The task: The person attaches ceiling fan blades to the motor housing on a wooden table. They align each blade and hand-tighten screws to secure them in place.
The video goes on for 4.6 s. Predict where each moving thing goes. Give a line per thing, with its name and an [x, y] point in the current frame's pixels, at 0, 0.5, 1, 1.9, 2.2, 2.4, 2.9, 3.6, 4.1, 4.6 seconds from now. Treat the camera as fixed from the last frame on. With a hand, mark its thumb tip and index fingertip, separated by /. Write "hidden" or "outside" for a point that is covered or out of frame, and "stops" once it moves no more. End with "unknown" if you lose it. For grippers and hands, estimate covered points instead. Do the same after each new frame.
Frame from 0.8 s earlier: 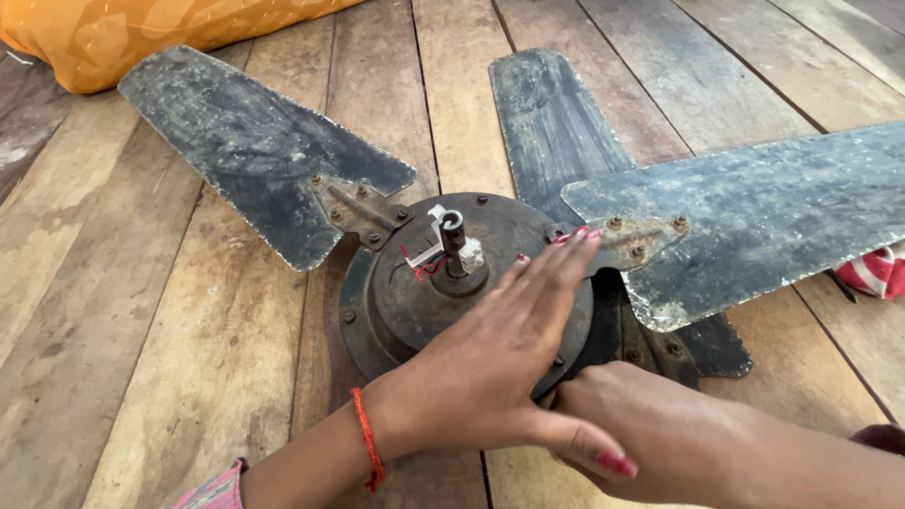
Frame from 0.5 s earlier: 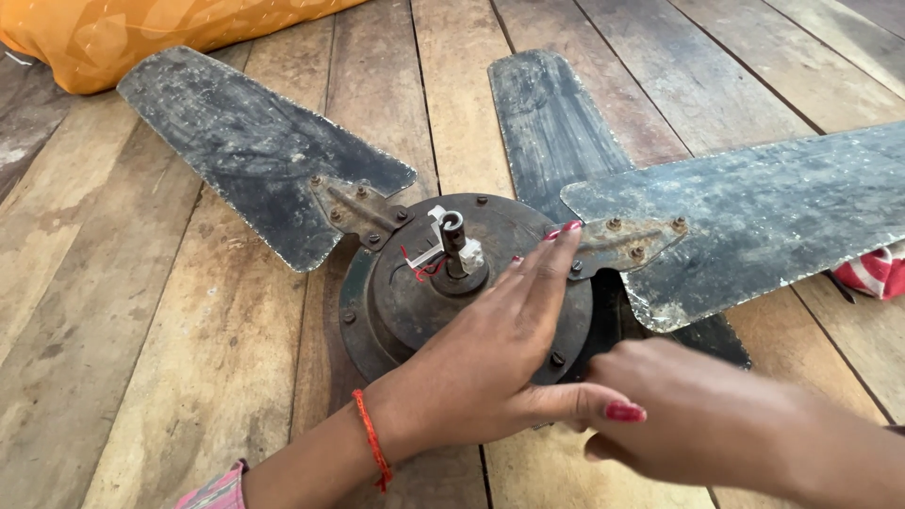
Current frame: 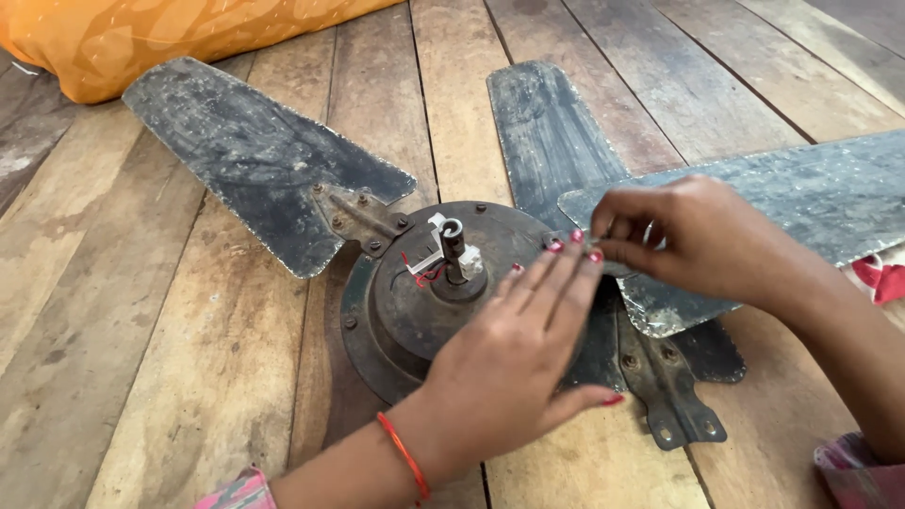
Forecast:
worn blue-gray fan blade: [756, 226] [759, 227] [760, 219] [763, 201] [760, 191] [752, 187] [739, 179] [737, 178] [744, 164] [744, 168]
small metal screw: [594, 242] [609, 193] hidden hidden hidden hidden hidden hidden [573, 165] hidden
left hand: [622, 401]/[585, 258] [608, 384]/[590, 263] [592, 346]/[543, 202] [594, 350]/[547, 220] [596, 351]/[550, 221] stops
right hand: [594, 247]/[597, 240] [608, 203]/[616, 197] [615, 175]/[607, 173] [593, 173]/[594, 170] [584, 173]/[583, 169] [580, 171]/[578, 167] [574, 172]/[570, 166] [572, 178]/[567, 176] [576, 163]/[569, 157] [575, 225]/[545, 226]

